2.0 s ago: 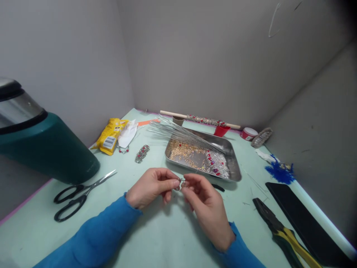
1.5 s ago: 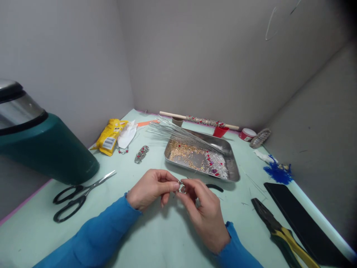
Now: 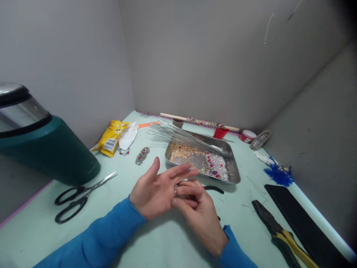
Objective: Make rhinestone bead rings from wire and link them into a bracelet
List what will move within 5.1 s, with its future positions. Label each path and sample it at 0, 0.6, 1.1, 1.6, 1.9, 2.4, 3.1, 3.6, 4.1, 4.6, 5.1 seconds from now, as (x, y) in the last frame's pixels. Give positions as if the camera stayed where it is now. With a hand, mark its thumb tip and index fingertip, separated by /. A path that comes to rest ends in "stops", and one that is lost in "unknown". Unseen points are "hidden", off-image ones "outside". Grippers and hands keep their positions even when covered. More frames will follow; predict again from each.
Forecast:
silver beaded wire ring: (176, 190) (177, 194) (189, 187) (185, 186) (183, 186) (138, 165) (138, 169) stops
wire ring with red bead: hidden hidden hidden hidden hidden hidden (136, 161) (176, 179) (186, 188) (152, 167) (141, 164)
left hand: (158, 157)/(191, 166) (161, 159)/(199, 180) (168, 161)/(186, 175) (184, 186)/(184, 190) (185, 188)/(183, 187) (135, 161)/(139, 161) (139, 158)/(136, 162) (176, 178)/(170, 182) (184, 183)/(180, 192) (152, 166)/(154, 170) (135, 157)/(137, 158)
right hand: (176, 198)/(176, 193) (179, 199)/(178, 190) (188, 194)/(188, 185) (188, 193)/(185, 187) (185, 192)/(183, 192) (183, 196)/(180, 197) (185, 198)/(181, 201) (185, 194)/(185, 178) (185, 193)/(182, 182) (185, 193)/(184, 183) (183, 196)/(179, 192)

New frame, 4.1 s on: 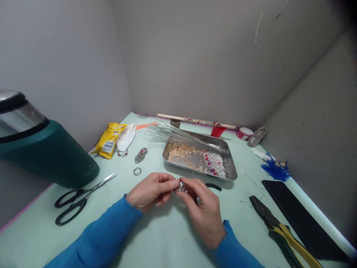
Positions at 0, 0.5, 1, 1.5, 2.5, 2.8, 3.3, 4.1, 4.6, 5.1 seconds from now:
wire ring with red bead: (181, 185) (149, 167) (138, 164) (138, 164) (138, 164) (138, 164) hidden hidden hidden hidden
wire ring with red bead: hidden hidden hidden (139, 158) (179, 183) (184, 181) (140, 165) stops
left hand: (180, 181)/(177, 190) (149, 166)/(151, 169) (133, 157)/(135, 159) (137, 162)/(137, 161) (179, 179)/(179, 178) (176, 174)/(182, 176) (139, 160)/(142, 159) (131, 155)/(133, 155) (137, 156)/(136, 159) (141, 153)/(138, 154)
right hand: (182, 190)/(179, 180) (182, 191)/(181, 181) (180, 194)/(177, 190) (180, 194)/(176, 194) (181, 190)/(178, 179) (186, 187)/(184, 177) (180, 194)/(177, 188) (180, 195)/(175, 194) stops

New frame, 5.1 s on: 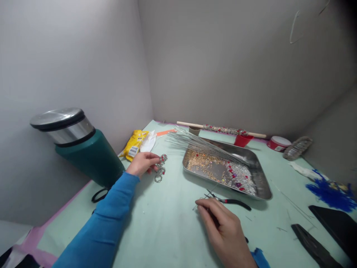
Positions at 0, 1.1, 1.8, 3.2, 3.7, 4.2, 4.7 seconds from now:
left hand: (162, 159)/(159, 160) (158, 160)/(158, 160) (160, 159)/(159, 160) (162, 156)/(159, 158) (159, 155)/(160, 155) (165, 156)/(164, 156) (161, 152)/(160, 151)

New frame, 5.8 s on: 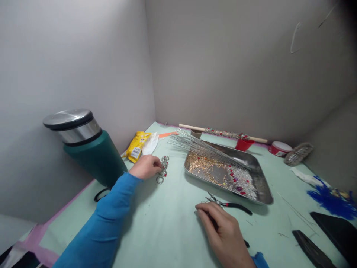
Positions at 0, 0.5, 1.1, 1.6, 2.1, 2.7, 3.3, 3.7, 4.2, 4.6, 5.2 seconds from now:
rhinestone ring with red bead: hidden (163, 167) (185, 182) (207, 197) (208, 200) (208, 198) (209, 199) (208, 195) (209, 196) (212, 197) (213, 196)
left hand: (161, 169)/(162, 170) (165, 167)/(165, 169) (186, 175)/(184, 174) (209, 196)/(205, 192) (212, 196)/(207, 194) (211, 195)/(210, 192) (211, 196)/(211, 195) (209, 194)/(209, 194) (210, 194)/(205, 198) (214, 198)/(210, 206) (206, 184)/(210, 193)
right hand: (202, 213)/(197, 213) (202, 212)/(197, 212) (204, 209)/(200, 199) (209, 206)/(207, 194) (211, 204)/(208, 205) (213, 199)/(208, 203) (212, 197)/(212, 209) (214, 196)/(210, 202) (216, 195)/(211, 203) (213, 200)/(214, 208) (211, 202)/(212, 191)

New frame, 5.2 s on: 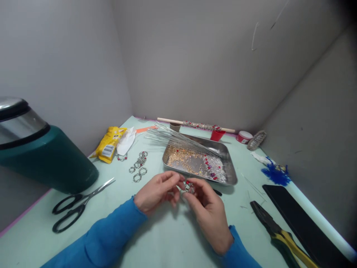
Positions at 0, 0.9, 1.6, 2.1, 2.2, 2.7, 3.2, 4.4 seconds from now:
rhinestone ring with red bead: (187, 186) (183, 187) (182, 190) (177, 191) (176, 189) (182, 194) (195, 187) (184, 187)
left hand: (181, 175)/(185, 184) (163, 161)/(188, 164) (161, 160)/(192, 168) (158, 159)/(192, 166) (157, 158)/(190, 164) (164, 163)/(197, 173) (163, 161)/(191, 171) (186, 184)/(184, 187)
right hand: (186, 192)/(187, 181) (184, 191)/(184, 182) (180, 197)/(181, 184) (182, 191)/(175, 194) (186, 189)/(177, 191) (181, 195)/(178, 192) (192, 187)/(192, 180) (187, 187)/(184, 194)

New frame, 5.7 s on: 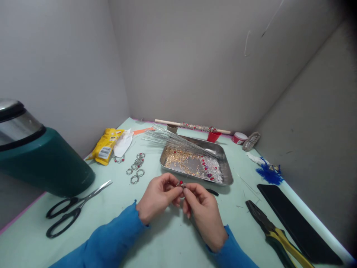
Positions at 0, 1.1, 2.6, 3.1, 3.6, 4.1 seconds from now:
rhinestone ring with red bead: (181, 186) (185, 191) (181, 187) (184, 190) (179, 191) (167, 206)
left hand: (185, 188)/(180, 187) (186, 192)/(188, 190) (183, 178)/(182, 186) (188, 188)/(181, 193) (148, 165)/(150, 166) (139, 170)/(140, 172)
right hand: (184, 188)/(182, 191) (186, 191)/(186, 196) (185, 186)/(183, 194) (187, 189)/(189, 198) (181, 191)/(178, 192) (169, 204)/(169, 208)

